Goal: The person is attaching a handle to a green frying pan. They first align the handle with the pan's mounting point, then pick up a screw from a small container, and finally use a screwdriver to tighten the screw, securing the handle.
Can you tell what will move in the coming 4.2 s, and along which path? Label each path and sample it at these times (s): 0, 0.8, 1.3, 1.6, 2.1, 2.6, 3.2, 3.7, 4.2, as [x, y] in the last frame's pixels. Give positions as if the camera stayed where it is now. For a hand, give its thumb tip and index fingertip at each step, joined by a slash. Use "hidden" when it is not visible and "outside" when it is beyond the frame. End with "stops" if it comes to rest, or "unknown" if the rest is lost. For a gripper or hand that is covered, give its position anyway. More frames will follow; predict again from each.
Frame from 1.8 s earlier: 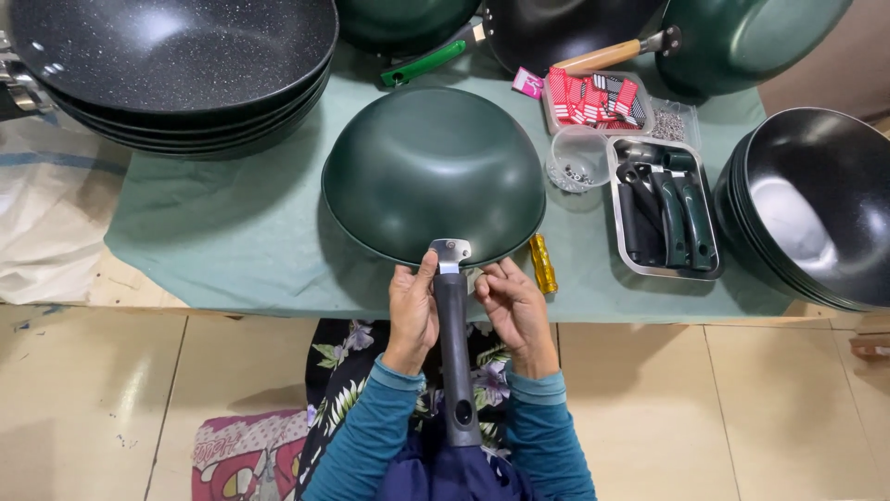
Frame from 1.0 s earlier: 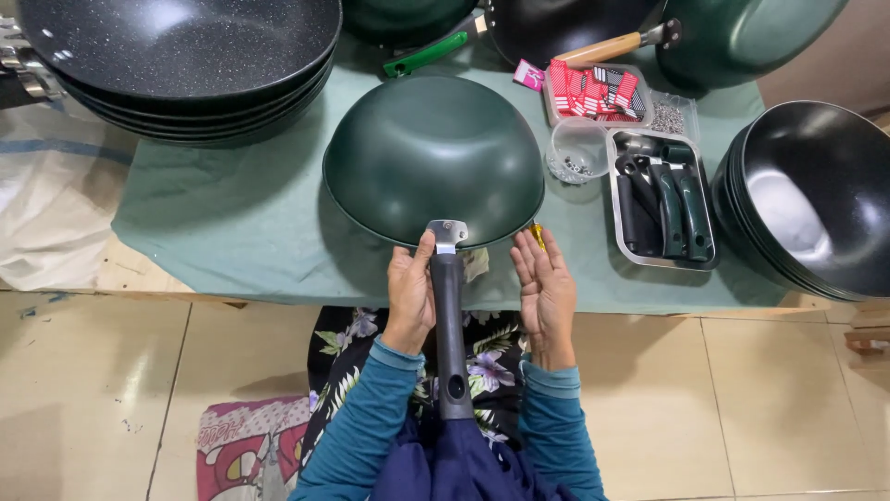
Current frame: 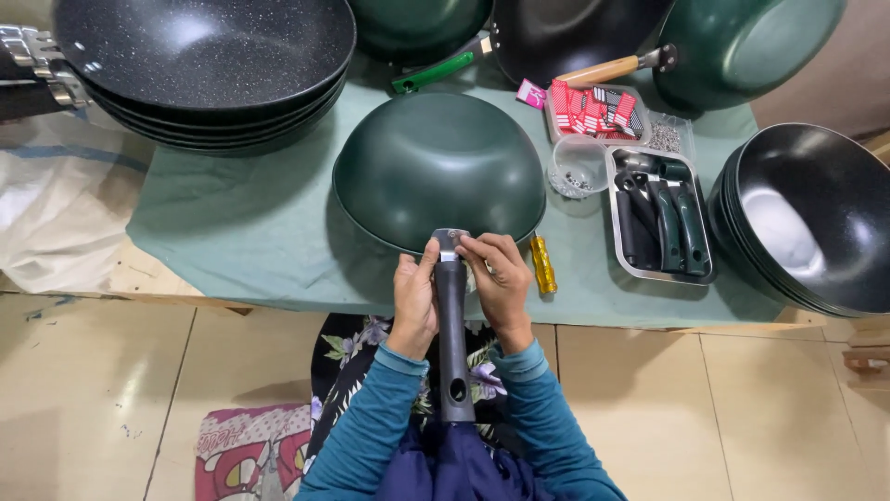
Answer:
right hand: [460, 244]/[465, 234] [458, 244]/[473, 237] [462, 243]/[465, 235] [462, 245]/[467, 237] [468, 239]/[458, 234] [466, 239]/[461, 226] [497, 247]/[470, 241] [493, 247]/[468, 256] [493, 246]/[464, 230]

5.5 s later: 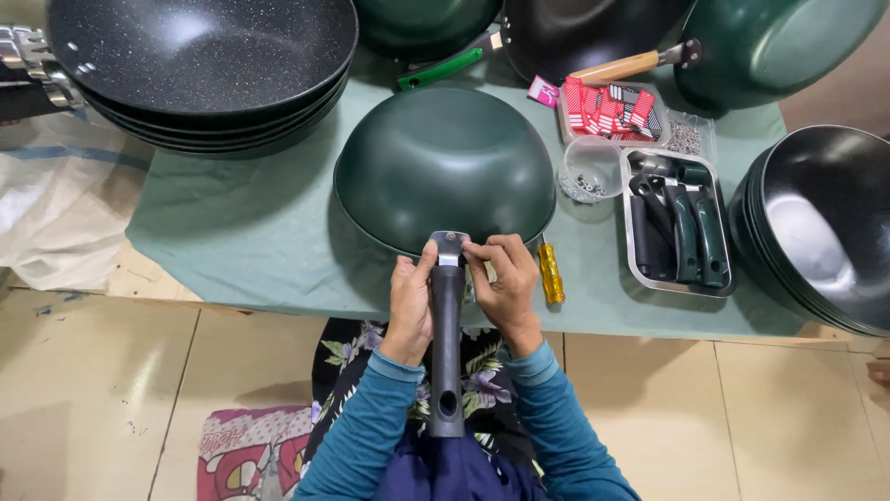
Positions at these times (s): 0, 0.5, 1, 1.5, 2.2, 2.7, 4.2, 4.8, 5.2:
left hand: [432, 245]/[428, 242] [437, 244]/[432, 246] [438, 266]/[395, 256] [546, 209]/[561, 201] [563, 176]/[581, 163] [565, 172]/[583, 161] [595, 170]/[595, 168] [581, 170]/[586, 169] [577, 171]/[585, 170]
right hand: [469, 247]/[467, 246] [468, 249]/[467, 247] [460, 257]/[459, 257] [585, 207]/[582, 197] [576, 191]/[577, 186] [574, 182]/[578, 184] [609, 158]/[612, 145] [589, 182]/[588, 180] [587, 180]/[587, 183]

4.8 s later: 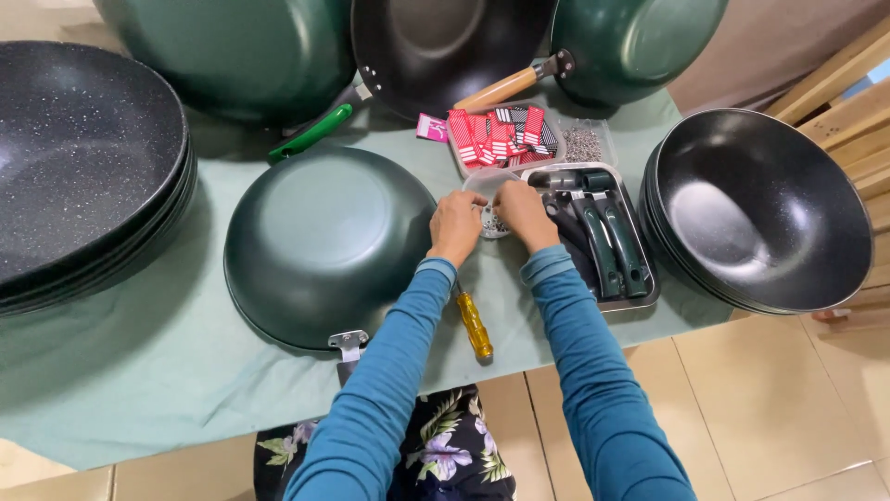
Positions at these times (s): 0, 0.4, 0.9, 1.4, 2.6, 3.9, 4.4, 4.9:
small silver screw: [488, 193] [480, 197] [470, 203] [359, 271] hidden hidden hidden hidden
left hand: [477, 207]/[483, 204] [474, 208]/[482, 204] [464, 204]/[470, 196] [348, 273]/[350, 256] [329, 334]/[333, 350] [318, 327]/[311, 357] [324, 329]/[319, 356] [319, 328]/[322, 347]
right hand: [498, 207]/[496, 205] [496, 205]/[497, 208] [472, 212]/[472, 205] [364, 271]/[364, 258] [393, 365]/[392, 350] [377, 335]/[376, 321] [380, 340]/[377, 328] [380, 348]/[379, 322]

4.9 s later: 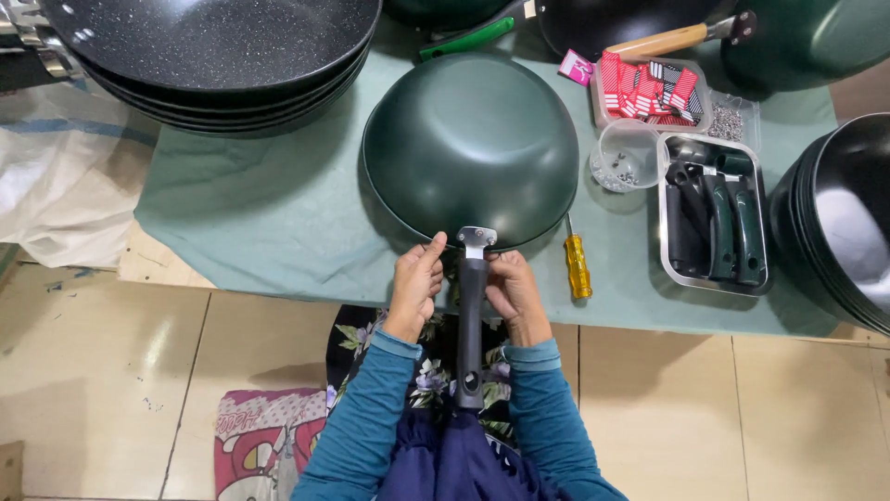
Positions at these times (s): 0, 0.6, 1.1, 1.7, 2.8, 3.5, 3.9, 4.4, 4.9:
left hand: [443, 234]/[439, 254] [451, 241]/[448, 260] [434, 245]/[446, 258] [421, 254]/[448, 256] [442, 236]/[434, 246] [443, 235]/[439, 236] [449, 232]/[446, 232] [467, 216]/[463, 221] [467, 210]/[464, 215]
right hand: [478, 273]/[484, 248] [504, 300]/[502, 257] [517, 291]/[508, 264] [439, 290]/[442, 279] [483, 279]/[490, 270] [449, 249]/[462, 251] [459, 244]/[466, 249] [478, 232]/[489, 227] [486, 225]/[506, 226]

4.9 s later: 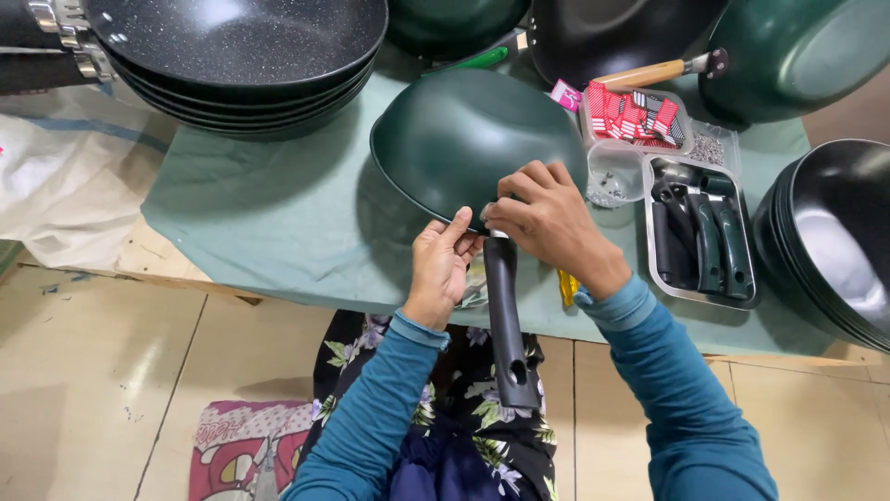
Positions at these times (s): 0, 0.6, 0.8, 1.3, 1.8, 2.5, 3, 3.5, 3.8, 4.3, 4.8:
right hand: [483, 215]/[502, 215] [481, 215]/[483, 214] [482, 215]/[482, 213] [476, 215]/[482, 210] [486, 211]/[482, 209] [520, 213]/[499, 227] [520, 214]/[479, 214] [511, 210]/[481, 213] [492, 213]/[477, 216] [474, 220]/[484, 218] [476, 220]/[489, 225]

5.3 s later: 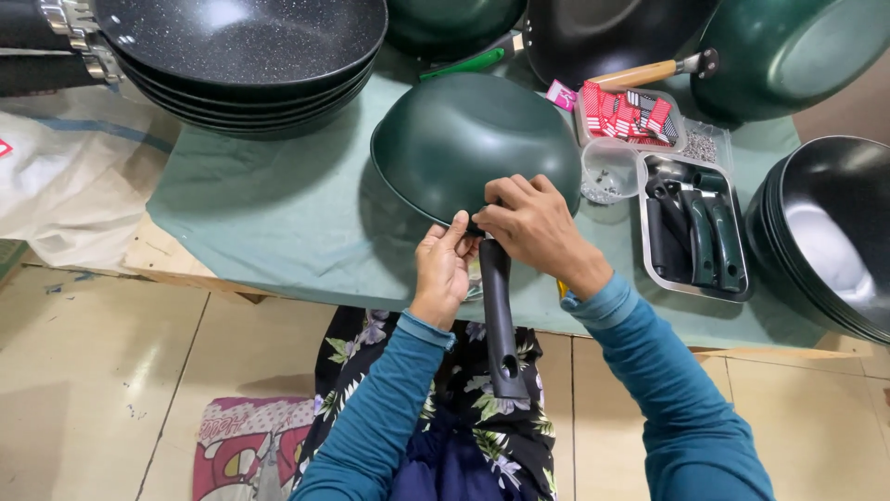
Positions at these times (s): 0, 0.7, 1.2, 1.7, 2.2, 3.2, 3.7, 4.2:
green frying pan with black handle: [476, 157] [473, 161] [462, 170] [466, 174] [466, 177] [469, 189] [472, 196] [487, 162]
green patterned cloth rag: [474, 283] [474, 283] [474, 283] [474, 283] [475, 282] [643, 261] [637, 271] [637, 271]
left hand: [462, 216]/[459, 221] [454, 221]/[449, 225] [431, 235]/[427, 238] [399, 261]/[365, 224] [411, 230]/[413, 197] [408, 248]/[406, 201] [377, 226]/[372, 178] [342, 217]/[351, 168]
right hand: [476, 217]/[491, 221] [478, 230]/[480, 221] [544, 242]/[544, 236] [528, 247]/[523, 256] [500, 268]/[507, 248] [657, 280]/[669, 265] [581, 214]/[599, 185] [605, 179]/[601, 187]

